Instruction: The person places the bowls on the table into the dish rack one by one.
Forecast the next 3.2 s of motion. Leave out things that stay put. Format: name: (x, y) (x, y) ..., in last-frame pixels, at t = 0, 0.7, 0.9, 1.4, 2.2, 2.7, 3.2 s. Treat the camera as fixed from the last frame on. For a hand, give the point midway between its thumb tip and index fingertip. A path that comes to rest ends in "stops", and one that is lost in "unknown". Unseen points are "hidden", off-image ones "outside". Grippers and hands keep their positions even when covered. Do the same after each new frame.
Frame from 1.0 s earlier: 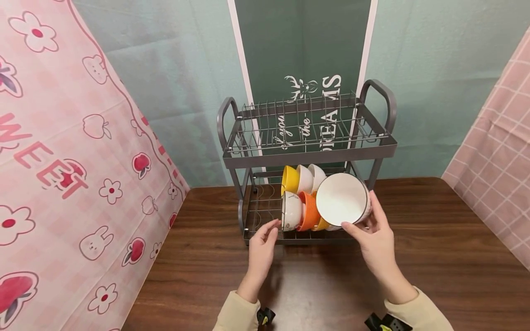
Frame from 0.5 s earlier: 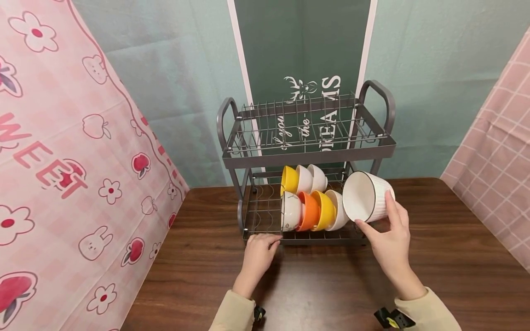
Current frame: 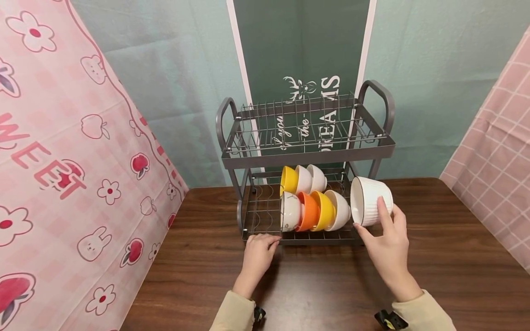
white ribbed bowl with dark rim: (371, 201) (355, 202) (351, 202) (351, 208) stops
right hand: (374, 212) (357, 214) (352, 212) (353, 217) (356, 215) stops

